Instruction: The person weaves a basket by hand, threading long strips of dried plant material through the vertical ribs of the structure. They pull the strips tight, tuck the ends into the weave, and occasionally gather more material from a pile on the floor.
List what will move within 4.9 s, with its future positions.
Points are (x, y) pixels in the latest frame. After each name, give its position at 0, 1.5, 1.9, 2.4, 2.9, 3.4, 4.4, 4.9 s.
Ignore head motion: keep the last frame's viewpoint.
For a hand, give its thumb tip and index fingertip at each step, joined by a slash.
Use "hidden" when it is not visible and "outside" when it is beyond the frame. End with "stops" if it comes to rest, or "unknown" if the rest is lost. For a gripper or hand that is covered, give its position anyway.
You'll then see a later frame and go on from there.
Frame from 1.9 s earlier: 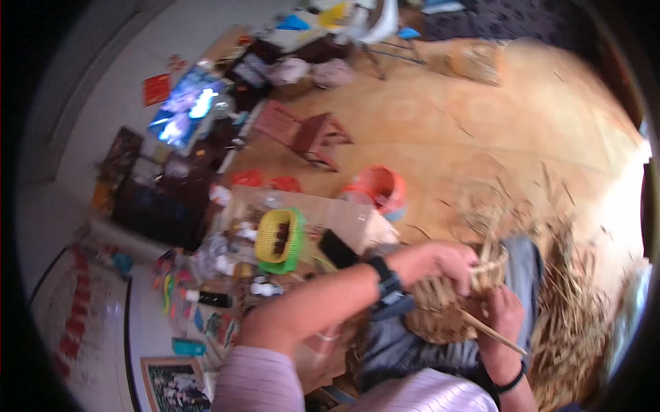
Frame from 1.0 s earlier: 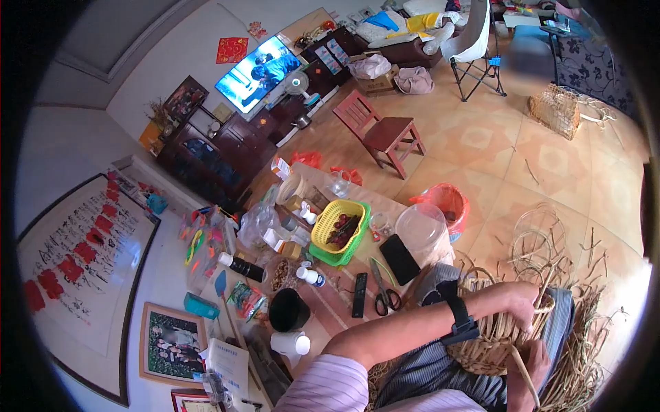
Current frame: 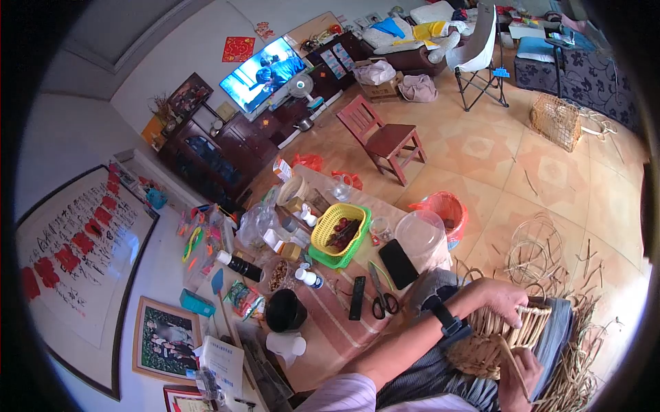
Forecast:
long dried plant strip: (515, 369) (546, 346) (542, 350) (553, 354) (553, 354) (553, 354) (562, 326) (556, 335)
shorter dried plant strip: (534, 310) (540, 332) (540, 332) (540, 332) (492, 387) (507, 383) (553, 363) (543, 378)
right hand: (502, 362)/(508, 356) (549, 386)/(533, 392) (535, 380)/(531, 382) outside (481, 361)/(494, 343) (494, 381)/(501, 375) (535, 347)/(530, 347) (531, 359)/(529, 356)

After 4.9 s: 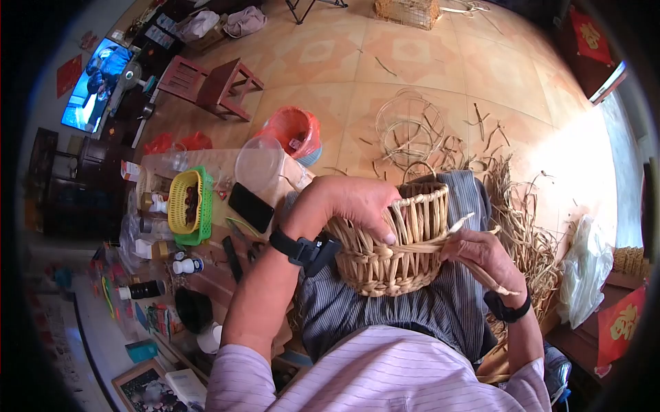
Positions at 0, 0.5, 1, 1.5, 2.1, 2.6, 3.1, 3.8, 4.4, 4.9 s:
long dried plant strip: (464, 239) (484, 239) (484, 255) (463, 198) (275, 218) (288, 209) (288, 210) (413, 177) (421, 180) (420, 179)
shorter dried plant strip: (480, 273) (473, 274) (461, 302) (460, 305) (436, 240) (417, 272) (410, 273) (417, 267) (422, 271) (410, 281)
left hand: (387, 247)/(399, 231) (430, 193)/(424, 184) (446, 241)/(449, 228) (428, 228)/(427, 226) (362, 223)/(376, 233) (364, 221)/(377, 229) (366, 221)/(378, 229) (385, 213)/(387, 191) (395, 234)/(390, 216) (403, 235)/(393, 218)
right hand: (450, 258)/(445, 255) (444, 263)/(438, 254) (444, 283)/(436, 271) (444, 292)/(437, 279) (428, 267)/(430, 264) (415, 285)/(431, 288) (411, 287)/(426, 294) (415, 248)/(426, 244) (411, 242)/(421, 240) (417, 269)/(428, 272)

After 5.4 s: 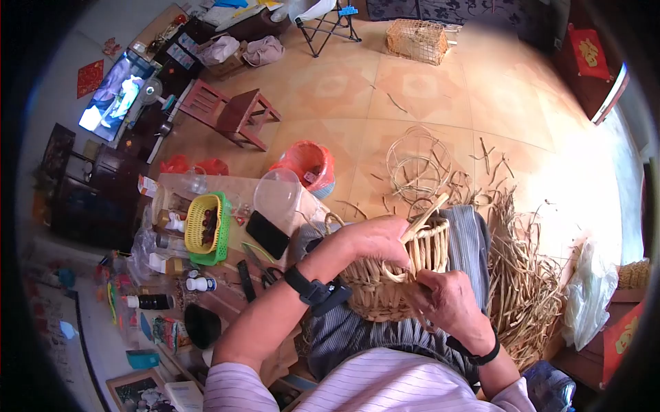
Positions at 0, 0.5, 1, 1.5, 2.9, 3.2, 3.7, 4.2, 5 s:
woven straw basket: (392, 270) (387, 273) (388, 273) (391, 273) (408, 269) (405, 270) (401, 269) (395, 271) (390, 271)
long dried plant strip: (423, 218) (424, 215) (413, 224) (413, 224) (424, 205) (428, 204) (425, 210) (425, 210) (431, 210)
shorter dried plant strip: (415, 301) (411, 299) hidden hidden (425, 186) (426, 201) (426, 233) (425, 272) (419, 274)
left hand: (403, 265)/(401, 250) (411, 265)/(398, 254) (391, 246)/(404, 246) (397, 230)/(397, 232) (419, 270)/(416, 255) (417, 264)/(412, 253) (415, 265)/(412, 254) (405, 269)/(406, 260) (412, 259)/(407, 252)
right hand: (415, 292)/(427, 296) (407, 278)/(413, 280) (410, 275)/(422, 278) (423, 258)/(432, 249) (415, 207)/(416, 203) (430, 257)/(441, 248) (423, 270)/(432, 261) (422, 276)/(423, 260) (420, 280)/(424, 271)

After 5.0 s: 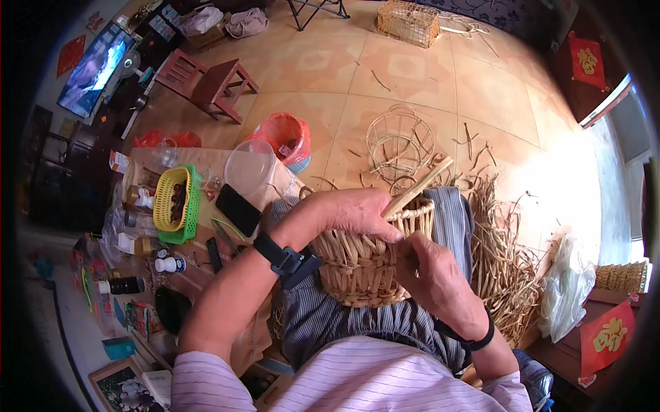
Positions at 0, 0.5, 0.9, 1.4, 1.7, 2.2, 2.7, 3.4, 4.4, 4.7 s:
long dried plant strip: (417, 188) (417, 189) (417, 191) (412, 188) (411, 188) (399, 166) (465, 220) (478, 309) (455, 319) (452, 316)
shorter dried plant strip: (404, 257) (409, 260) (411, 270) (423, 252) (414, 261) (427, 245) (441, 242) (460, 238) (459, 240) (463, 258)
left hand: (397, 241)/(390, 233) (399, 240)/(394, 233) (402, 242)/(395, 238) (403, 238)/(396, 234) (406, 231)/(394, 234) (410, 203)/(385, 208) (451, 259)/(437, 222) (378, 258)/(383, 239) (417, 256)/(416, 249) (412, 262)/(416, 246)
right hand: (405, 264)/(410, 255) (414, 270)/(423, 269) (420, 285)/(426, 285) (443, 252)/(451, 251) (423, 264)/(423, 270) (425, 246)/(435, 233) (387, 251)/(394, 244) (418, 274)/(419, 278) (402, 290)/(397, 281) (400, 291)/(392, 279)

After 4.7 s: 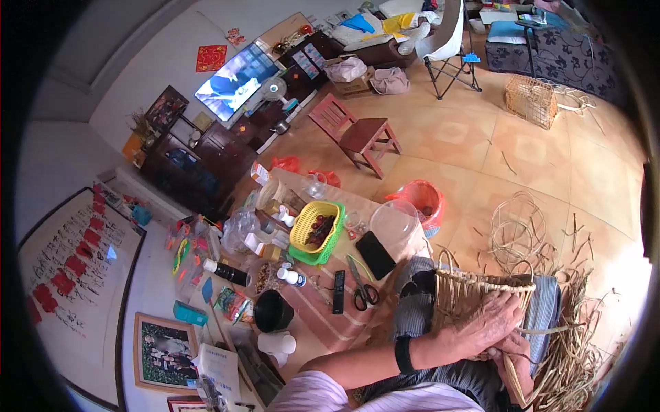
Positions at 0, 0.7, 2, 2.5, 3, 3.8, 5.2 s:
long dried plant strip: (516, 383) (531, 366) (519, 343) (513, 355) (509, 357) (500, 363) (509, 350)
shorter dried plant strip: (541, 331) (500, 269) (493, 332) (502, 278) (509, 274) (510, 271) hidden
left hand: (504, 328)/(511, 315) (495, 302)/(499, 304) (477, 348)/(477, 330) (479, 299)/(487, 286) (486, 314)/(493, 297) (489, 308)/(493, 301) (484, 303)/(485, 305)
right hand: (487, 351)/(485, 338) (504, 334)/(499, 342) (492, 316)/(503, 313) (497, 319)/(504, 312) (495, 317)/(501, 309) (494, 320)/(500, 315) (492, 323)/(499, 318)

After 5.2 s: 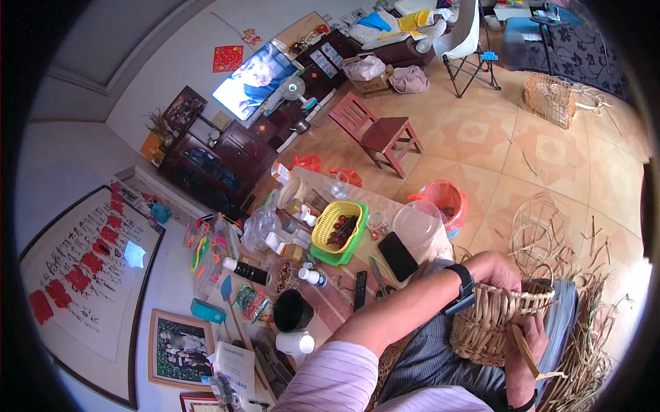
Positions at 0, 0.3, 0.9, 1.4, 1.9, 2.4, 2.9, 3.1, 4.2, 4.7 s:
woven straw basket: (497, 322) (497, 323) (498, 323) (498, 322) (499, 321) (503, 317) (510, 318) (514, 319) (507, 318) (502, 318)
long dried plant strip: (527, 356) (529, 356) (537, 363) (514, 376) (483, 373) (534, 246) hidden hidden hidden hidden
left hand: (504, 307)/(505, 309) (506, 310)/(506, 310) (513, 298)/(510, 297) (507, 306)/(508, 304) (517, 265)/(514, 271) (519, 250)/(521, 248) (524, 309)/(510, 278) (513, 320)/(522, 267) (508, 326)/(509, 320) (499, 325)/(508, 323)
right hand: (512, 328)/(519, 323) (510, 329)/(519, 324) (510, 343)/(515, 335) (515, 338)/(519, 330) (526, 285)/(534, 280) (560, 230)/(560, 233) (525, 326)/(536, 322) (519, 331)/(531, 329) (524, 330)/(531, 322) (518, 339)/(521, 321)

